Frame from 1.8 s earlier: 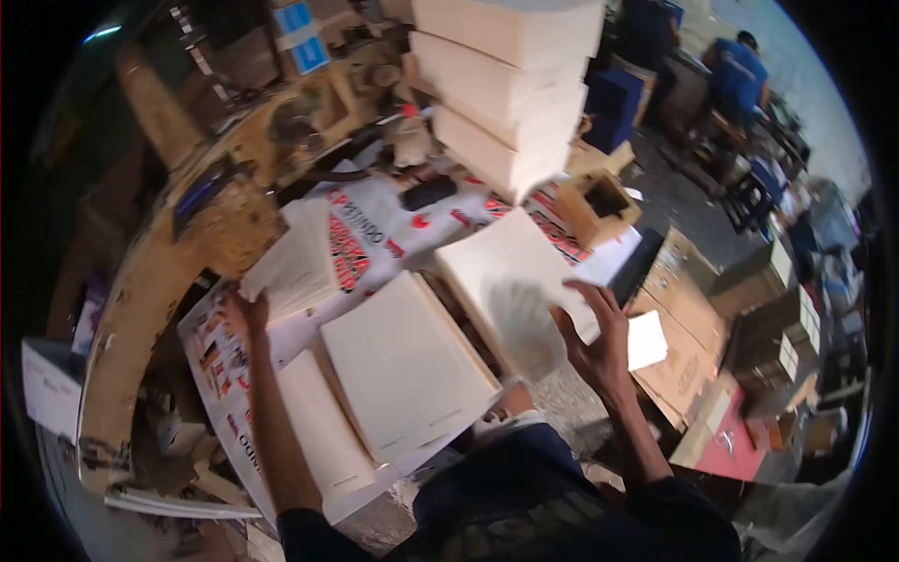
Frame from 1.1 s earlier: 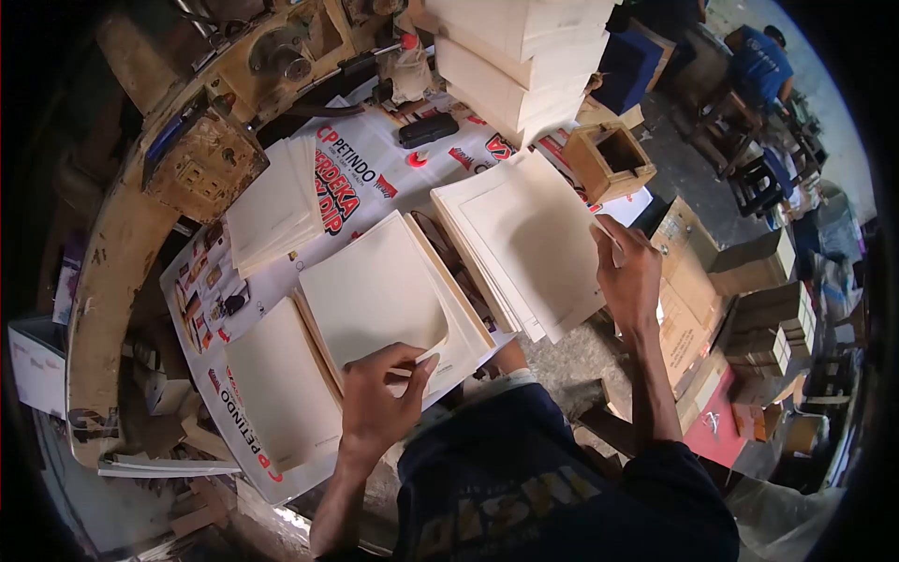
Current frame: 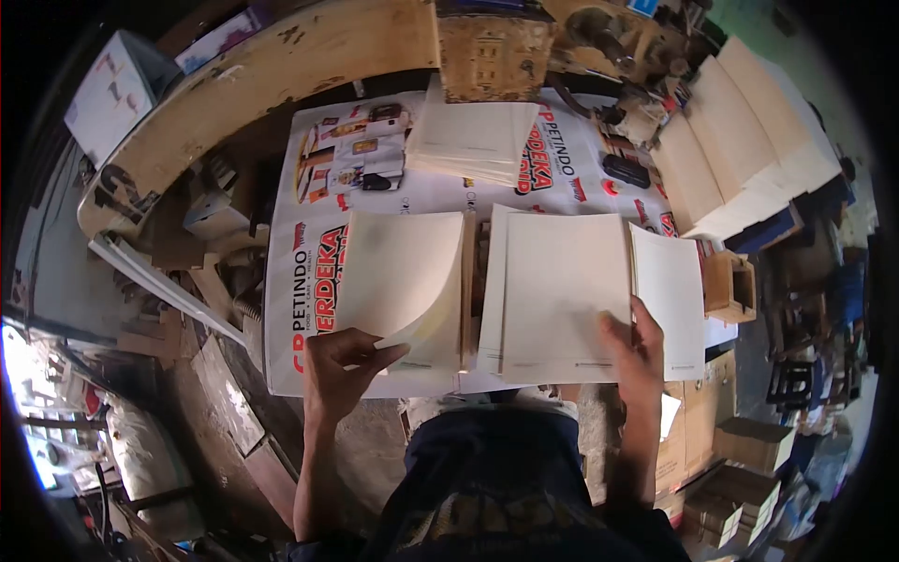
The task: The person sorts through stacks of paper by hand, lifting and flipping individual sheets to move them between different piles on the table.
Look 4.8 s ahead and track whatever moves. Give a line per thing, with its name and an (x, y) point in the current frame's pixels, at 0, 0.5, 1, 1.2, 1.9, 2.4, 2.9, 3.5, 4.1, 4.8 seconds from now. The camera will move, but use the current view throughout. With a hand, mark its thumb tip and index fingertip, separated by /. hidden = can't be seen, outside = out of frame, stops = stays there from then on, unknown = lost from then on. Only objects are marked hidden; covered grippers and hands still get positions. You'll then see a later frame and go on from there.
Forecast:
cream paper sheet: (565, 296) (418, 288) hidden hidden hidden hidden hidden hidden hidden hidden
cream paper sheet: (400, 281) (332, 268) (471, 289) (622, 316) (762, 342) (723, 326) hidden hidden hidden hidden
cream paper sheet: (667, 302) (667, 302) (667, 302) (667, 302) (667, 302) (687, 296) (660, 308) (604, 286) hidden hidden
cream paper sheet: hidden (555, 288) (555, 288) (555, 288) (555, 288) (555, 288) (549, 276) (535, 285) (552, 289) hidden
cream paper sheet: hidden hidden hidden (405, 285) (405, 285) (405, 285) (405, 285) (405, 285) (393, 276) (376, 271)
left hand: (394, 344)/(385, 342) (316, 334)/(304, 308) (438, 316)/(394, 254) (621, 307)/(591, 254) (697, 379)/(693, 357) (699, 365)/(696, 343) (581, 363)/(576, 344) (473, 384)/(464, 323) (364, 340)/(360, 336) (330, 305)/(316, 278)
right hand: (602, 317)/(612, 289) (446, 318)/(463, 269) (593, 310)/(563, 268) (671, 354)/(648, 343) (780, 369)/(777, 357) (757, 347)/(755, 334) (700, 324)/(699, 302) (623, 311)/(628, 287) (583, 306)/(588, 281) (431, 316)/(436, 265)

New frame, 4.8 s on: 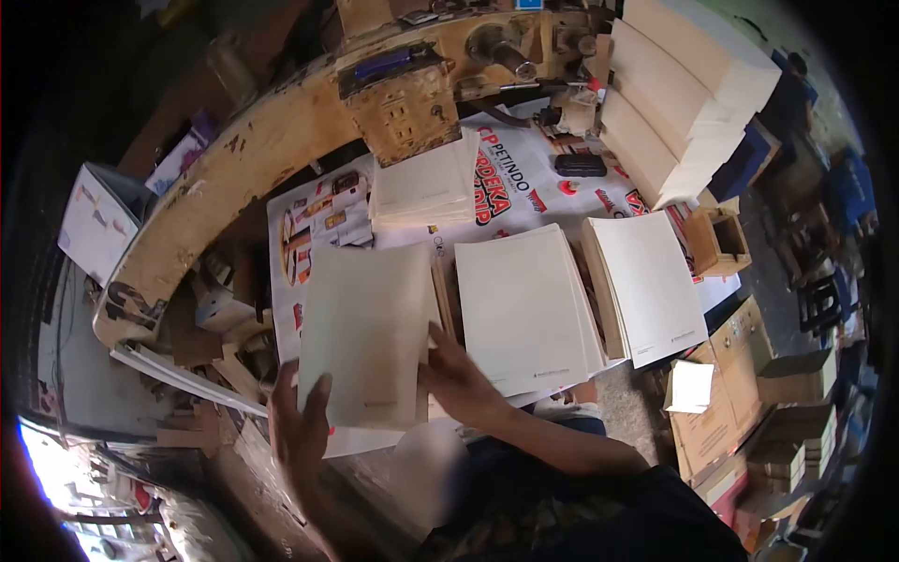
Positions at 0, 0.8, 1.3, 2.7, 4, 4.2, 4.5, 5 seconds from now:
cream paper sheet: (362, 334) (430, 175) stops
cream paper sheet: (517, 309) (517, 309) (514, 293) (480, 305) hidden hidden hidden hidden
cream paper sheet: hidden (410, 339) (410, 339) (339, 345) (808, 303) (798, 314) (742, 297) hidden
cream paper sheet: hidden hidden hidden (647, 273) (647, 273) (647, 273) (658, 257) (650, 286)
cream paper sheet: hidden hidden hidden hidden (588, 311) (588, 311) (588, 311) (553, 289)
left hand: (327, 374)/(311, 354) (425, 206)/(397, 176) (566, 376)/(552, 352) (305, 392)/(319, 383) (697, 333)/(688, 280) (691, 339)/(680, 293) (684, 334)/(672, 322) (568, 377)/(552, 356)
right hand: (410, 364)/(406, 318) (690, 304)/(714, 282) (696, 299)/(698, 292) (521, 335)/(532, 294) (828, 358)/(841, 335) (811, 355)/(818, 336) (773, 315)/(778, 304) (691, 280)/(687, 264)

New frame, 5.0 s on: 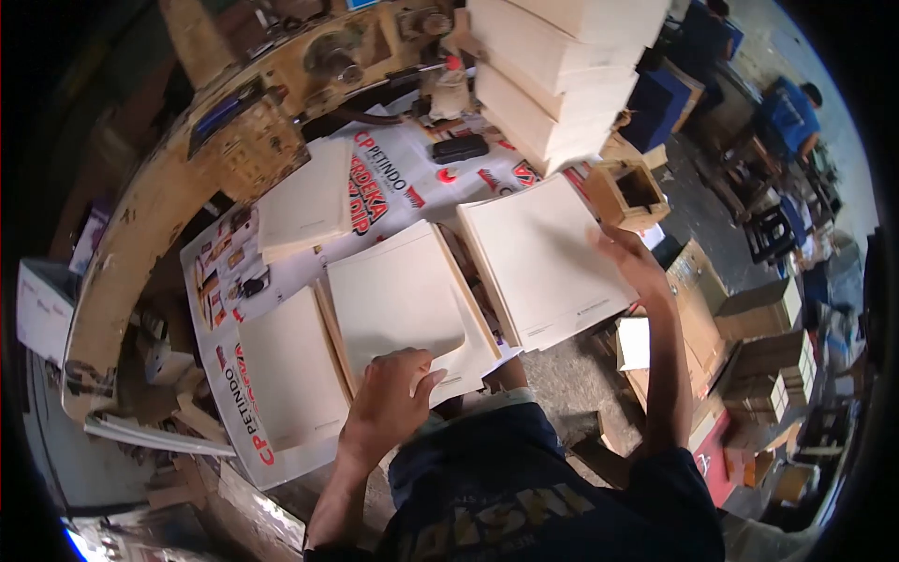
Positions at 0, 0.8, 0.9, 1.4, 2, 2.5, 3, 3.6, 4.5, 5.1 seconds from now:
cream paper sheet: (398, 298) (386, 323) (395, 323) (339, 334) hidden hidden hidden hidden hidden hidden
cream paper sheet: (291, 368) (291, 368) (293, 368) (240, 376) (257, 324) (307, 202) stops
cream paper sheet: hidden hidden hidden hidden (405, 312) (405, 312) (405, 312) (391, 298) (419, 303) (311, 335)
cream paper sheet: hidden hidden hidden hidden (297, 353) (297, 353) (297, 353) (297, 353) (260, 356) (255, 370)
left hand: (450, 379)/(430, 360) (345, 429)/(317, 394) (328, 424)/(315, 405) (211, 441)/(223, 427) (218, 365)/(210, 349) (271, 223)/(255, 216) (476, 383)/(454, 341) (427, 369)/(417, 370) (293, 393)/(290, 396) (246, 401)/(236, 385)
right hand: (589, 246)/(586, 228) (461, 300)/(460, 265) (465, 289)/(472, 266) (398, 333)/(407, 281) (312, 384)/(313, 318) (556, 312)/(554, 298) (599, 272)/(607, 245) (612, 275)/(612, 250) (448, 338)/(454, 303) (302, 385)/(297, 341)

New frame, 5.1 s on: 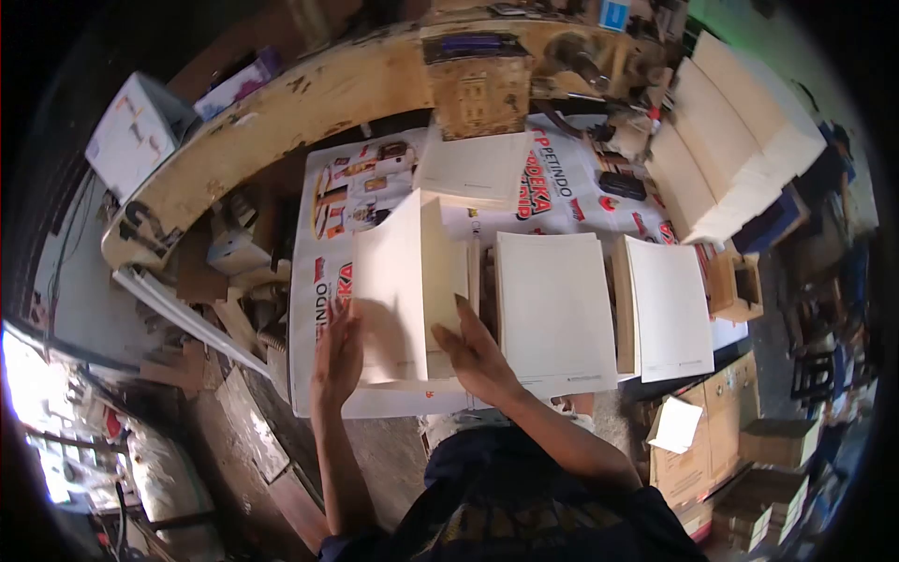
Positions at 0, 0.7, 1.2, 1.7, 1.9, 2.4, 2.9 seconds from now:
cream paper sheet: (389, 295) (730, 315) (770, 343) (739, 325) hidden hidden hidden
cream paper sheet: (669, 306) (677, 302) (683, 300) (678, 286) (674, 315) (680, 315) (623, 302)
cream paper sheet: (553, 309) (553, 309) (553, 309) (553, 309) (553, 309) (548, 290) (551, 310)
left hand: (351, 323)/(343, 303) (699, 316)/(690, 288) (709, 349)/(694, 344) (694, 348)/(684, 344) (680, 378)/(675, 353) (582, 363)/(571, 349) (480, 392)/(466, 329)
right hand: (438, 331)/(447, 287) (747, 360)/(747, 345) (787, 371)/(787, 358) (768, 343)/(770, 332) (719, 338)/(723, 320) (707, 337)/(713, 315) (631, 338)/(642, 306)

